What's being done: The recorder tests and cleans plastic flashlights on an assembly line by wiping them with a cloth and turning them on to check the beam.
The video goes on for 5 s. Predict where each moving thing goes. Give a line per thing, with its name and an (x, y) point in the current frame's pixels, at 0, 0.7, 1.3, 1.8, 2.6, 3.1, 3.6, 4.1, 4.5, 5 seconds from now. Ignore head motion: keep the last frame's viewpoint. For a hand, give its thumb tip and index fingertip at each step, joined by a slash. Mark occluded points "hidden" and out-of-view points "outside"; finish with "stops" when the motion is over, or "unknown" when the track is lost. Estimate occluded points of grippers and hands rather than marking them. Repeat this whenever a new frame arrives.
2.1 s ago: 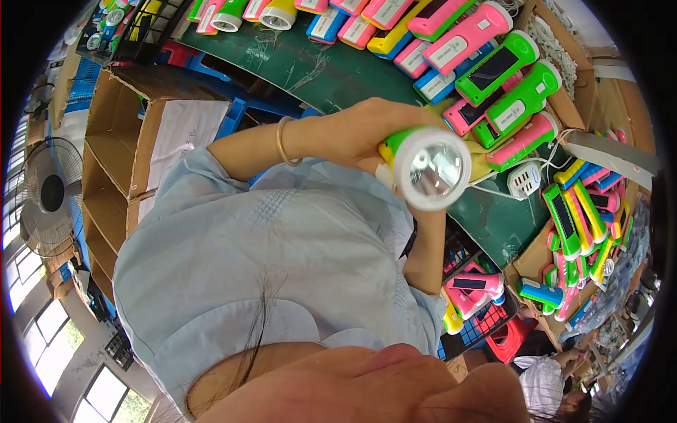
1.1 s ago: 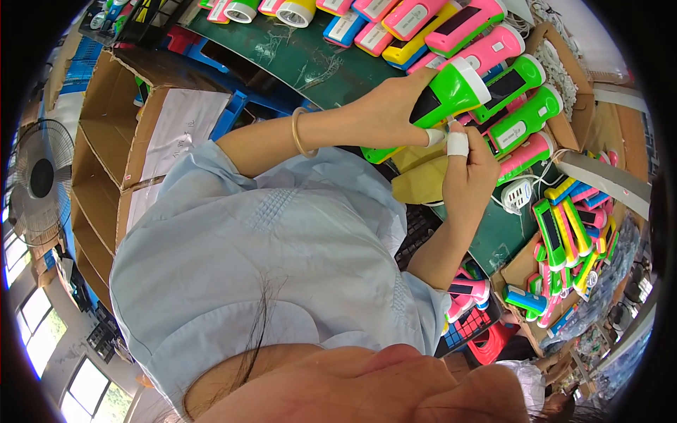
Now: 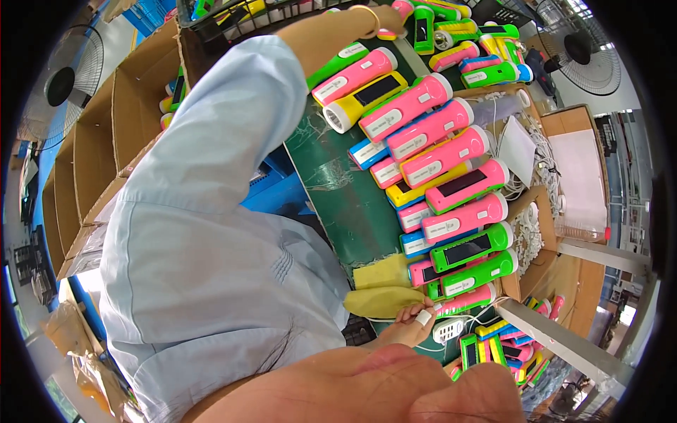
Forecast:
pink and yellow flashlight: (396, 18) (444, 246) (384, 266) (437, 244) (414, 237) (398, 236) (380, 283) (391, 259) (403, 248) (416, 247)
white charging cable: (437, 308) (436, 299) (434, 289) (423, 298) (406, 271) (401, 325) (418, 322) (415, 307) (408, 271) (412, 273)
left hand: (397, 36)/(388, 25) (409, 190)/(461, 200) (417, 282)/(416, 277) (452, 251)/(460, 243) (451, 241)/(451, 231) (406, 188)/(439, 230) (362, 311)/(405, 277) (385, 292)/(420, 234) (389, 278)/(412, 236) (402, 268)/(418, 227)
right hand: (431, 309)/(431, 298) (447, 294)/(497, 266) (424, 290)/(446, 281) (420, 301)/(431, 286) (405, 275)/(409, 270) (342, 295)/(367, 282) (391, 292)/(413, 276) (414, 313)/(399, 310) (410, 280)/(403, 286) (413, 277)/(411, 275)

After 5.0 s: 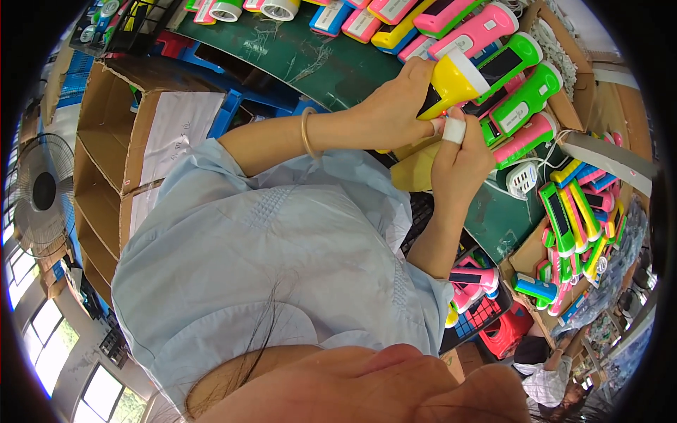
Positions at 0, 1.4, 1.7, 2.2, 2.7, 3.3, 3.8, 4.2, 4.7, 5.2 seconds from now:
pink and yellow flashlight: (442, 93) (600, 233) (603, 223) (603, 223) (603, 223) (603, 223) (603, 223) (603, 223) hidden hidden
yellow and green flashlight: hidden outside hidden (474, 87) (536, 52) (413, 117) (461, 72) (457, 45) (423, 64) (410, 58)
white charging cable: (450, 114) (508, 180) (511, 174) (541, 72) (624, 134) (456, 127) (486, 148) (477, 106) (423, 117) (379, 154)
left hand: (437, 117)/(429, 63) outside unknown
right hand: (453, 118)/(450, 119) (607, 235)/(601, 235) (613, 236)/(617, 236) (475, 93)/(515, 72) (568, 116)/(604, 109) (461, 138)/(464, 122) (482, 153)/(485, 137) (476, 112)/(479, 103) (427, 130)/(438, 122) (378, 164)/(382, 144)

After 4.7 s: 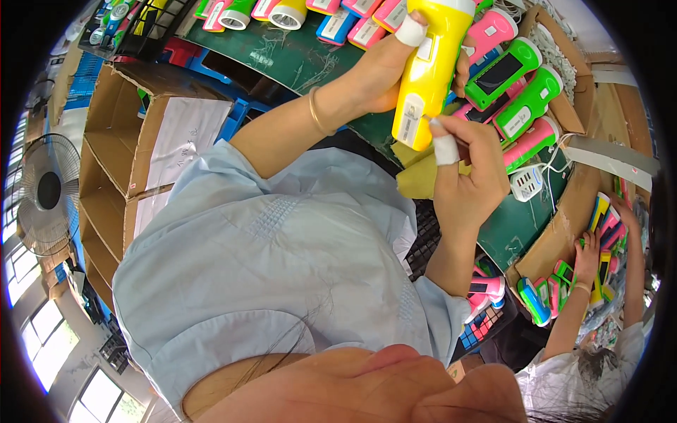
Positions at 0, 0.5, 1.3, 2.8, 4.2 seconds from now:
yellow and green flashlight: (429, 72) (416, 66) (433, 93) (454, 171) (591, 216)
white charging cable: (431, 122) (388, 159) (479, 147) (500, 134) (501, 183)
left hand: (417, 11)/(466, 48) outside/(454, 36) (470, 96)/(465, 79) (434, 209)/(439, 156) outside
right hand: (435, 135)/(446, 126) (386, 169)/(391, 148) (476, 150)/(461, 146) (460, 159)/(489, 140) (582, 232)/(582, 217)

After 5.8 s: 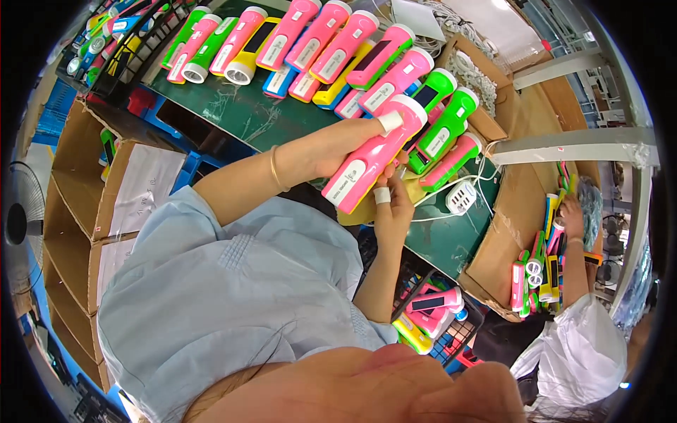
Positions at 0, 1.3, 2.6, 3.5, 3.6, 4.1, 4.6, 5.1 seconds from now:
pink and yellow flashlight: (372, 154) (367, 115) (357, 161) (374, 143) (358, 140) (376, 140) (520, 117) (520, 117)
white charging cable: (400, 172) (355, 180) (379, 164) (382, 220) (404, 162) (421, 192) (432, 205) (431, 170)
left hand: (398, 123)/(403, 140) (366, 77)/(391, 97) (366, 182)/(367, 121) (365, 110)/(386, 110) (364, 92)/(382, 98) (371, 86)/(384, 115) outside outside
right hand: (379, 185)/(381, 172) (345, 198)/(344, 174) (379, 171)/(379, 179) (402, 180)/(402, 161) (364, 171)/(375, 159) (372, 154)/(364, 144) (514, 218)/(513, 210) (440, 175)/(433, 167)

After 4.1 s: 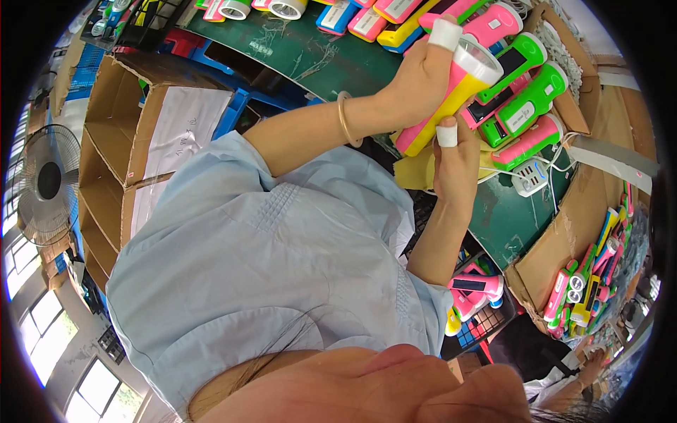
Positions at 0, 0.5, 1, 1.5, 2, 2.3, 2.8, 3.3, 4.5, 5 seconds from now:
pink and yellow flashlight: (449, 99) (606, 123) stops
green and yellow flashlight: hidden hidden outside (465, 180) (435, 110) (460, 99) (468, 17) (441, 80) (411, 143) (427, 103)
white charging cable: (491, 172) (496, 183) (505, 148) (481, 139) (458, 132) (488, 149) (493, 125) (451, 108) (470, 181) (476, 181)
left hand: (448, 35)/(462, 73) outside outside (424, 111)/(447, 140) (466, 78)/(473, 109) (478, 87)/(480, 79) (491, 21)/outside (476, 60)/(475, 67) (401, 178)/(426, 126) (437, 75)/(451, 80)
right hand: (442, 115)/(433, 101) (575, 228)/(576, 218) (514, 158)/(507, 145) (512, 132)/(506, 116) (462, 147)/(470, 134) (487, 155)/(488, 137) (492, 127)/(492, 118) (465, 109)/(467, 99) (385, 156)/(430, 114) (408, 138)/(423, 127)

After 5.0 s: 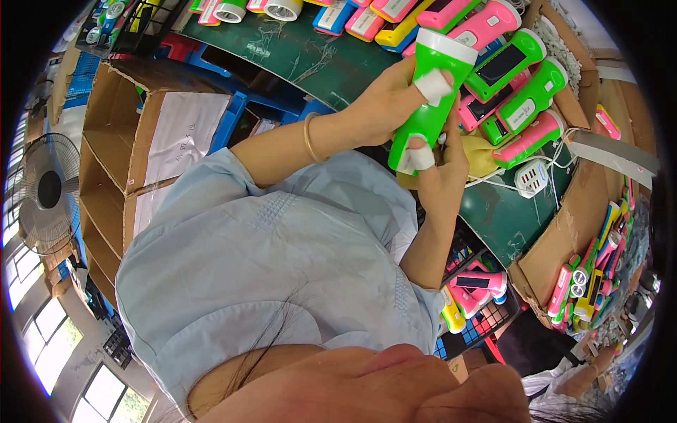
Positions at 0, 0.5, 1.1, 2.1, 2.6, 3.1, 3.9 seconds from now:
green and yellow flashlight: (432, 102) (435, 98) (438, 106) (437, 119) (437, 141) (445, 118) (462, 94)
white charging cable: (481, 180) (467, 132) (479, 128) (463, 136) (501, 82) (464, 186) (495, 176)
left hand: (442, 74)/(455, 77) (452, 113)/(440, 65) (451, 117)/(445, 74) (449, 139)/(451, 83) (455, 166)/(459, 123) (470, 137)/(471, 99) outside/(492, 36)
right hand: (413, 137)/(428, 125) (466, 141)/(457, 144) (479, 140)/(462, 146) (469, 154)/(467, 139) (511, 116)/(497, 101) (503, 111)/(491, 105) (454, 118)/(452, 111)

